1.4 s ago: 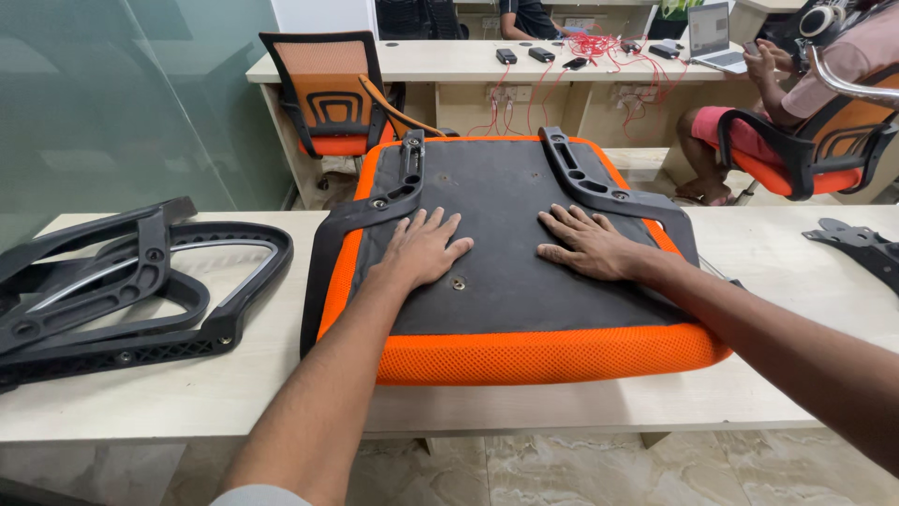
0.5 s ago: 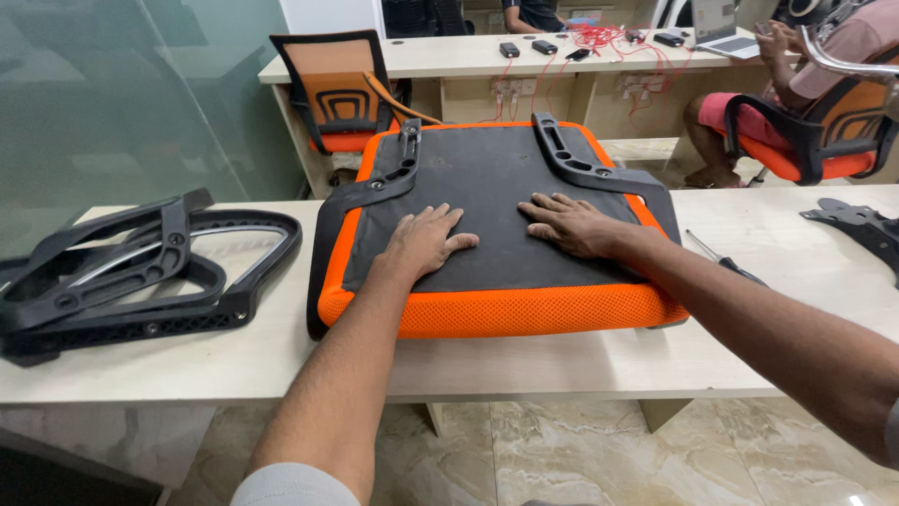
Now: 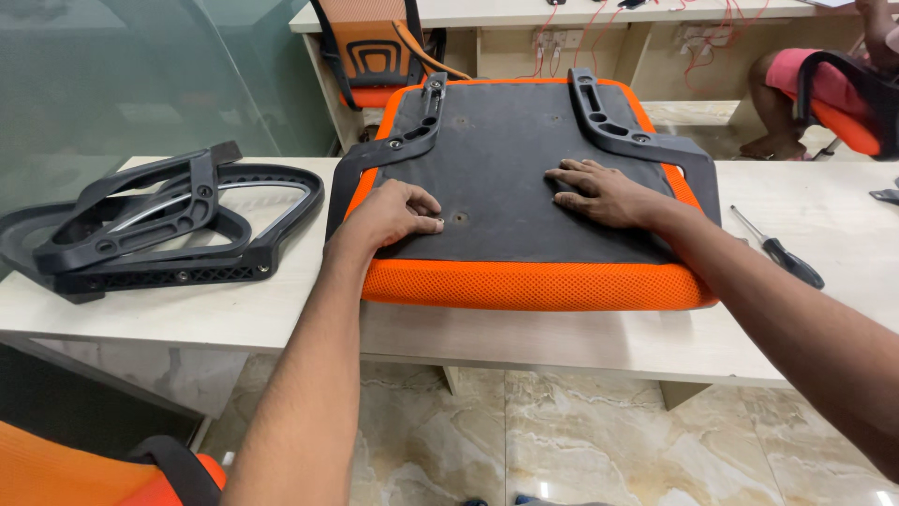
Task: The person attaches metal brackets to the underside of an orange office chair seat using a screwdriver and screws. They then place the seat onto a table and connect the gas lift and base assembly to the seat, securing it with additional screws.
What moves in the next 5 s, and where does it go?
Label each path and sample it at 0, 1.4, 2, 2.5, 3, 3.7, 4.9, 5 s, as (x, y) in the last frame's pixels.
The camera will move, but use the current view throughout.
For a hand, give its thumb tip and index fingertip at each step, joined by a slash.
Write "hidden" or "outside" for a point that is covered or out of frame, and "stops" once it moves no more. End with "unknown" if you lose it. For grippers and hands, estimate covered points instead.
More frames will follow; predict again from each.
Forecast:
small metal screw: hidden (643, 149) (710, 270) (700, 270) (639, 284) (534, 309) outside outside
left hand: (437, 229)/(434, 214) (653, 158)/(631, 142) (713, 290)/(681, 270) (708, 306)/(687, 296) (658, 310)/(645, 314) (525, 310)/(519, 311) outside outside
right hand: (558, 198)/(550, 173) (656, 141)/(645, 146) (715, 269)/(712, 267) (701, 275)/(704, 274) (667, 290)/(662, 286) (546, 297)/(542, 282) outside outside

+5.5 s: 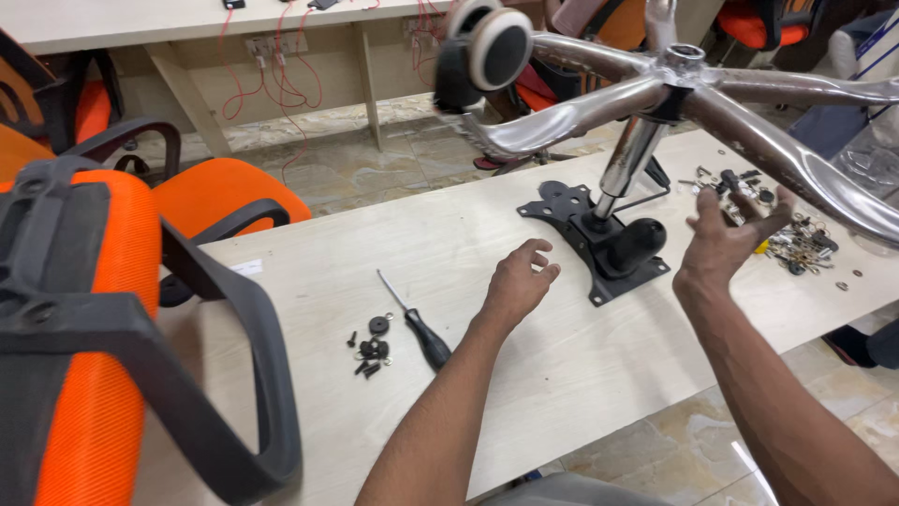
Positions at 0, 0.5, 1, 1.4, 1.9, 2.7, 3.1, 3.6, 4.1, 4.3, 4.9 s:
chrome chair base with gas lift and mounting plate: (632, 152) (594, 133) (629, 106) (595, 121) (636, 110) (647, 103) (644, 97) (630, 114) (639, 118) (634, 114) (604, 111)
left hand: (558, 268)/(548, 248) (638, 262)/(621, 228) (658, 217)/(643, 210) (626, 218)/(588, 200) (616, 235)/(583, 198) (628, 238)/(591, 196) (631, 232)/(588, 195) (626, 229)/(591, 205) (600, 226)/(576, 211) (598, 228)/(579, 212) (589, 243)/(585, 244)
right hand: (702, 198)/(782, 191) (697, 135)/(723, 121) (651, 166)/(647, 140) (667, 159)/(681, 119) (712, 126)/(675, 96) (637, 127)/(627, 84) (631, 130)/(625, 83) (658, 112)/(682, 81) (627, 137)/(630, 138) (624, 137)/(621, 137) (600, 145)/(599, 140)

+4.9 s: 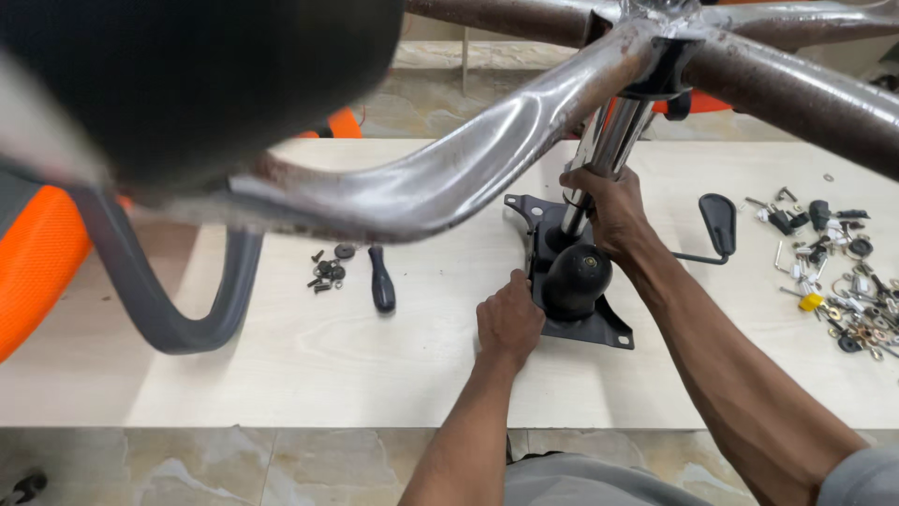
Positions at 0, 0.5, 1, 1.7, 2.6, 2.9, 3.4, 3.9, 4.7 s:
chrome chair base with gas lift and mounting plate: (615, 134) (329, 42) outside outside outside outside outside outside outside
left hand: (528, 295)/(525, 294) (307, 273)/(307, 266) outside outside outside outside outside outside outside
right hand: (566, 180)/(573, 173) (277, 69)/(291, 69) outside outside outside outside outside outside outside

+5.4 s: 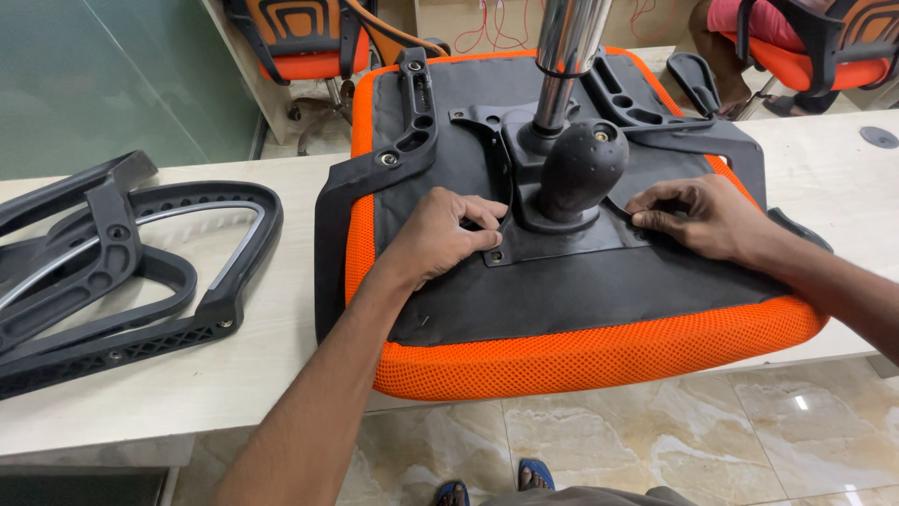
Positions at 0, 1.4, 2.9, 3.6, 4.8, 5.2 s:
left hand: (497, 242)/(498, 239) (485, 132)/(479, 114) (493, 121)/(490, 115) (489, 123)/(488, 119) stops
right hand: (640, 224)/(630, 214) (513, 104)/(515, 107) (590, 144)/(586, 124) (578, 135)/(577, 118) stops

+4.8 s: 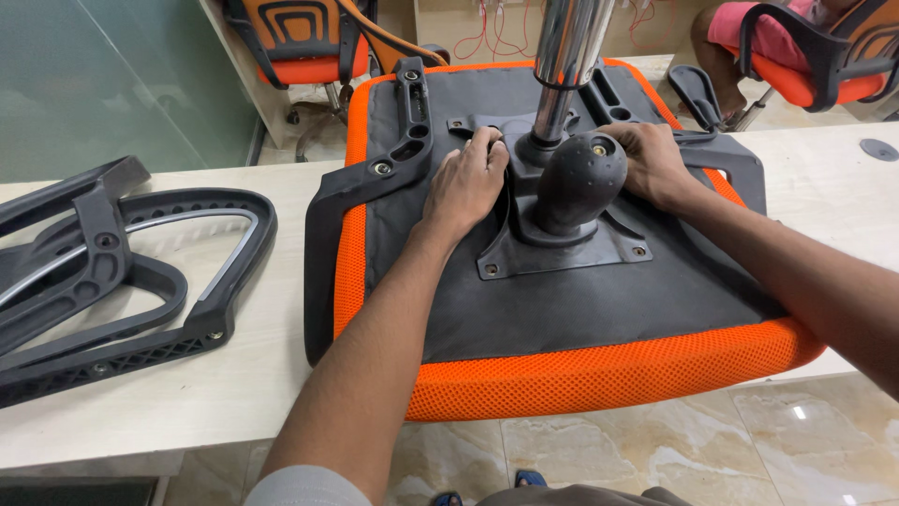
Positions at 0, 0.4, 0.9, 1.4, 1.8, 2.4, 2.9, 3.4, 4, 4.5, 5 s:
chrome chair base with gas lift and mounting plate: (559, 90) (556, 90) (550, 89) (531, 101) stops
black mounting screw: hidden hidden hidden hidden hidden hidden hidden (765, 268) (834, 209) (762, 227) (670, 250)
left hand: (499, 146)/(496, 142) (498, 147)/(495, 142) (495, 146)/(491, 140) (517, 115)/(511, 112) (725, 104)/(710, 108) outside (895, 289)/(879, 285) (860, 289)/(845, 285) outside (754, 231)/(737, 213) (678, 269)/(656, 260)
right hand: (591, 157)/(587, 140) (590, 160)/(585, 142) (587, 161)/(580, 142) (655, 159)/(645, 146) (712, 187)/(695, 193) (798, 279)/(795, 280) (801, 266)/(785, 246) (777, 278)/(768, 262) (840, 208)/(833, 205) (781, 217)/(761, 215) (686, 242)/(660, 238)

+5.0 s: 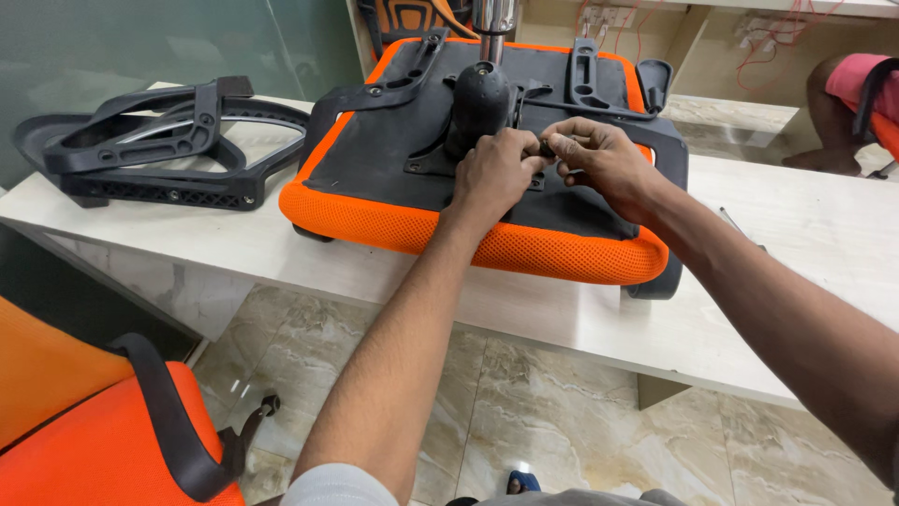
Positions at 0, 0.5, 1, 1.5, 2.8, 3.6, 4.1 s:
black mounting screw: (545, 148) (528, 165) (523, 184) (524, 186) (515, 190) stops
left hand: (545, 161)/(537, 156) (512, 184)/(522, 163) (496, 191)/(515, 175) (495, 193)/(512, 180) (497, 186)/(508, 175) stops
right hand: (553, 140)/(543, 140) (537, 166)/(532, 154) (532, 193)/(532, 188) (531, 195)/(533, 184) (512, 200)/(524, 183) stops

